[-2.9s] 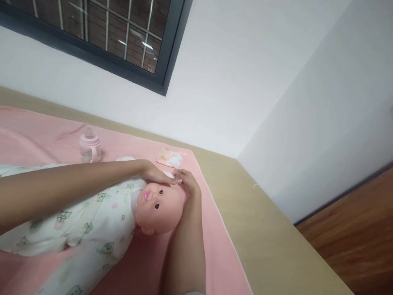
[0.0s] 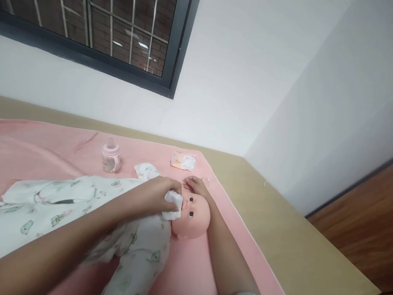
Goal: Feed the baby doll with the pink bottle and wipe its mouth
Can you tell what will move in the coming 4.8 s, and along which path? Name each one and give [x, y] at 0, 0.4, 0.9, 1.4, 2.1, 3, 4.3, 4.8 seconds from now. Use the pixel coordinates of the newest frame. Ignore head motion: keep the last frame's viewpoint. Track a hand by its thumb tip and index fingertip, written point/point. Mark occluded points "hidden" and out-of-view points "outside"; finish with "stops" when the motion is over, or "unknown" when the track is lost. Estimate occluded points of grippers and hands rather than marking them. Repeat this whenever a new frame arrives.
white folded wipe: [173, 205] [171, 202] [173, 195] [176, 195] [179, 201] [172, 201] [177, 196] [180, 200]
left hand: [172, 207]/[173, 205] [170, 202]/[172, 203] [171, 196]/[178, 200] [170, 198]/[181, 201] [176, 201]/[186, 205] [173, 202]/[177, 206] [172, 195]/[177, 199] [177, 201]/[182, 204]

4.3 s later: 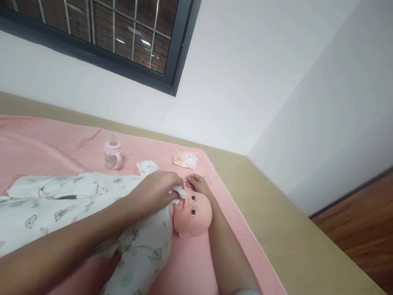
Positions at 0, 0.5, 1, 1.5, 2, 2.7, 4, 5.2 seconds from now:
pink baby bottle: [114, 154] [114, 154] [114, 154] [114, 154] [114, 154] [114, 154] [114, 154] [168, 163]
white folded wipe: [179, 194] [182, 198] [184, 196] [183, 193] [159, 159] [187, 169] [187, 179] hidden
clear bottle cap: [208, 179] [208, 179] [208, 179] [208, 179] hidden hidden [207, 178] [185, 150]
left hand: [174, 193]/[179, 197] [179, 199]/[184, 202] [179, 195]/[186, 201] [176, 191]/[184, 196] [167, 161]/[169, 154] [128, 125]/[125, 113] [116, 156]/[114, 146] [174, 171]/[171, 135]
right hand: [186, 178]/[187, 180] [187, 178]/[187, 180] [187, 178]/[187, 179] [187, 177]/[187, 180] [184, 178]/[174, 178] [192, 171]/[190, 171] [206, 179]/[213, 172] [172, 165]/[186, 133]

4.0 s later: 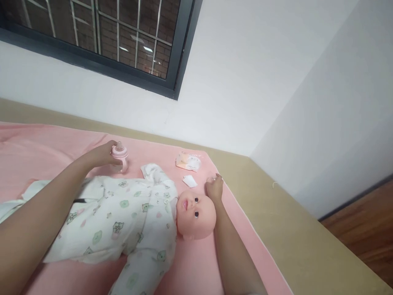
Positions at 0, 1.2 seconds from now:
pink baby bottle: [119, 158] [171, 166]
clear bottle cap: [211, 180] [187, 154]
left hand: [121, 160]/[119, 150] [177, 174]/[173, 139]
right hand: [210, 182]/[216, 174] [174, 168]/[188, 137]

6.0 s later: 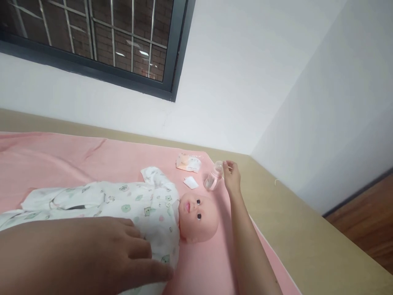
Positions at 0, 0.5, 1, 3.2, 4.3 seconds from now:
pink baby bottle: [214, 177] [214, 177] [211, 166] [118, 164] [125, 165]
clear bottle cap: [219, 166] [221, 167] [222, 157] [211, 180] [217, 184]
right hand: [225, 162]/[225, 163] [214, 172]/[221, 165] [212, 161]/[218, 155] [207, 178]/[217, 174] [225, 181]/[227, 179]

